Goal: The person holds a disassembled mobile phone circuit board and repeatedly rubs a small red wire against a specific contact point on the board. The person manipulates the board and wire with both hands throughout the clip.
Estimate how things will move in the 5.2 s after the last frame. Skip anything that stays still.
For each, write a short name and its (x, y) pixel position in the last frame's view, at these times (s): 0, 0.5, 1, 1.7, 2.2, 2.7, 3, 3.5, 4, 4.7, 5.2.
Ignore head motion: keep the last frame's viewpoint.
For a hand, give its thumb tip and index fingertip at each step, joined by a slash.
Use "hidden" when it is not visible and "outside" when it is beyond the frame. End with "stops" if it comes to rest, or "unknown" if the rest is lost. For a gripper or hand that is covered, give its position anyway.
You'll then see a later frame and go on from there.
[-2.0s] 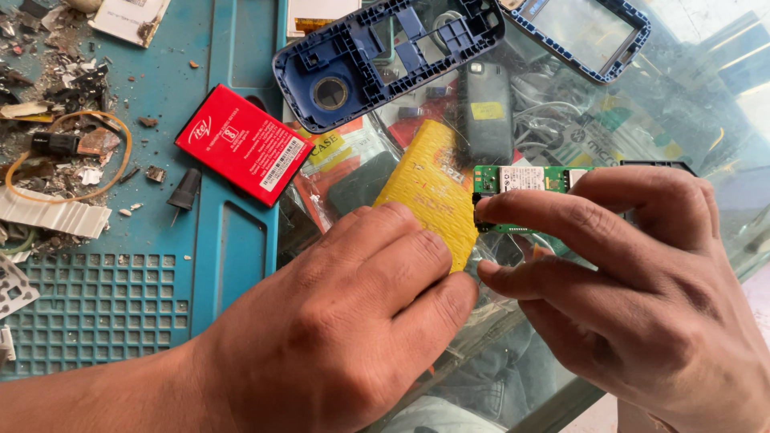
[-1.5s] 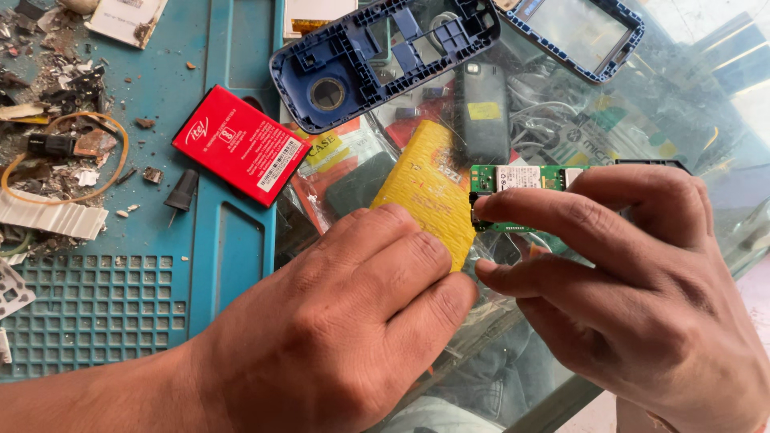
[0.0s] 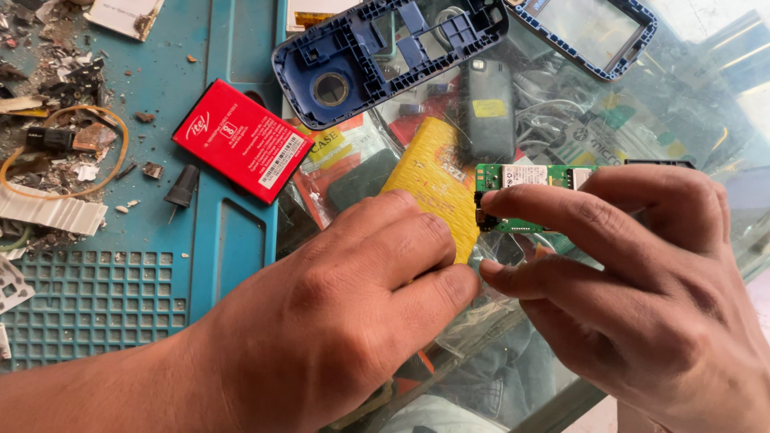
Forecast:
small thin red wire: hidden hidden hidden hidden hidden hidden hidden (470, 281) (487, 304) (485, 292) (484, 283)
left hand: (429, 326)/(476, 275) (428, 328)/(470, 286) (418, 331)/(468, 290) (426, 329)/(466, 298) (390, 236)/(431, 183) (433, 311)/(442, 267) (434, 341)/(434, 295) (433, 352)/(449, 300) (459, 313)/(466, 295) (454, 316)/(460, 247) (452, 305)/(466, 274)
right hand: (515, 287)/(500, 269) (504, 288)/(503, 278) (496, 286)/(501, 280) (517, 304)/(476, 262) (525, 349)/(485, 280) (492, 321)/(483, 281) (492, 307)/(487, 274) (488, 314)/(484, 270) (503, 326)/(497, 293) (514, 311)/(508, 291) (504, 305)/(502, 284)

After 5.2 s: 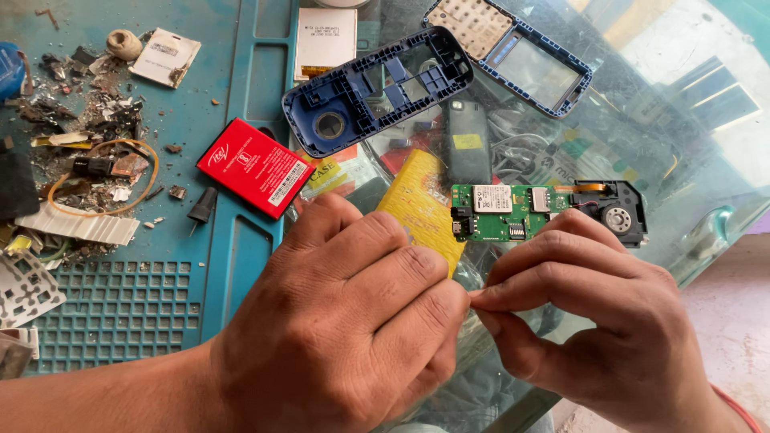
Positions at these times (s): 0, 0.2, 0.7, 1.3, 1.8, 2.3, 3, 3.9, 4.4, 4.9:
left hand: (442, 316)/(454, 286) (449, 339)/(460, 291) (436, 298)/(435, 281) (421, 310)/(431, 268) (444, 328)/(460, 296) (444, 319)/(472, 275) (460, 311)/(426, 300) (472, 328)/(452, 275) (451, 331)/(476, 284) (472, 310)/(427, 284)

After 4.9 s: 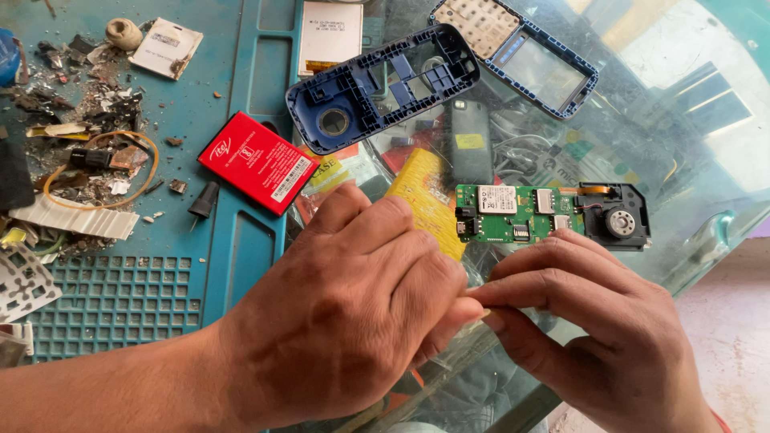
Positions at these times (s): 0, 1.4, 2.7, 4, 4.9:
small thin red wire: (473, 292) (478, 308) (485, 290) hidden hidden
left hand: (478, 314)/(433, 288) (437, 320)/(453, 317) (460, 343)/(429, 314) (465, 352)/(466, 341) (469, 368)/(470, 351)
right hand: (491, 319)/(487, 296) (500, 324)/(492, 304) (494, 310)/(509, 299) (469, 383)/(471, 292) (504, 333)/(473, 307)

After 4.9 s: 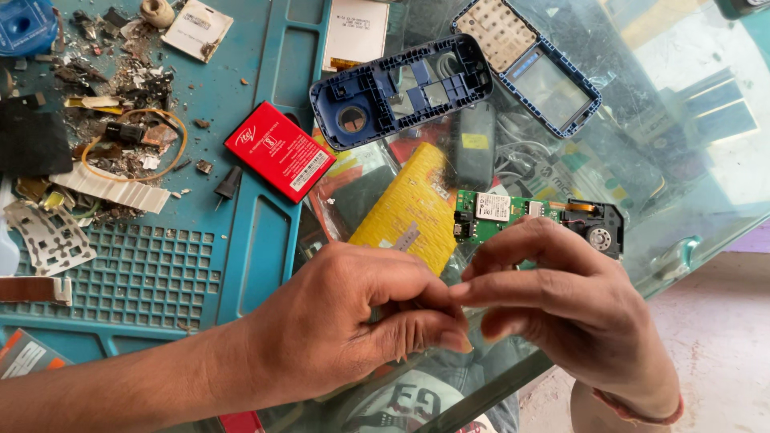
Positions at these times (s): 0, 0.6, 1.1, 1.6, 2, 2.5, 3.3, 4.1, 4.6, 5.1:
small thin red wire: hidden hidden hidden hidden (465, 307) (462, 308) hidden (466, 288) stops
left hand: (454, 343)/(458, 329) (461, 339)/(452, 323) (461, 332)/(455, 315) (451, 323)/(456, 319) (449, 317)/(452, 312) (451, 321)/(446, 322) (457, 328)/(447, 327) (453, 294)/(442, 301) (454, 290)/(442, 297) (457, 300)/(451, 288)
right hand: (488, 317)/(465, 292) (469, 317)/(475, 299) (453, 362)/(474, 296) (455, 345)/(480, 298) (460, 340)/(477, 297) (466, 326)/(477, 298) (464, 323)/(474, 295) (497, 279)/(495, 259) (463, 284)/(479, 256) (469, 285)/(477, 264)

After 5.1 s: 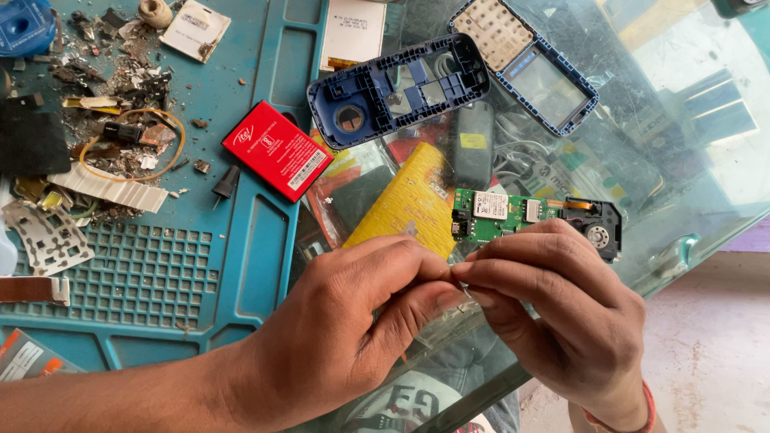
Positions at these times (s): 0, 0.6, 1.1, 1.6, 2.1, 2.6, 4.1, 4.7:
small thin red wire: (463, 286) (471, 299) (471, 305) (464, 294) (457, 281) (449, 267) (465, 274) (450, 282)
left hand: (454, 298)/(448, 286) (460, 314)/(457, 293) (479, 328)/(475, 280) (464, 336)/(493, 313) (479, 345)/(466, 326) (434, 269)/(419, 253) (441, 293)/(456, 263) (433, 307)/(444, 257)
right hand: (466, 283)/(474, 262) (476, 317)/(478, 288) (483, 307)/(486, 294) (470, 308)/(483, 300) (470, 325)/(482, 306) (466, 346)/(451, 269) (481, 281)/(471, 280) (468, 296)/(467, 284)

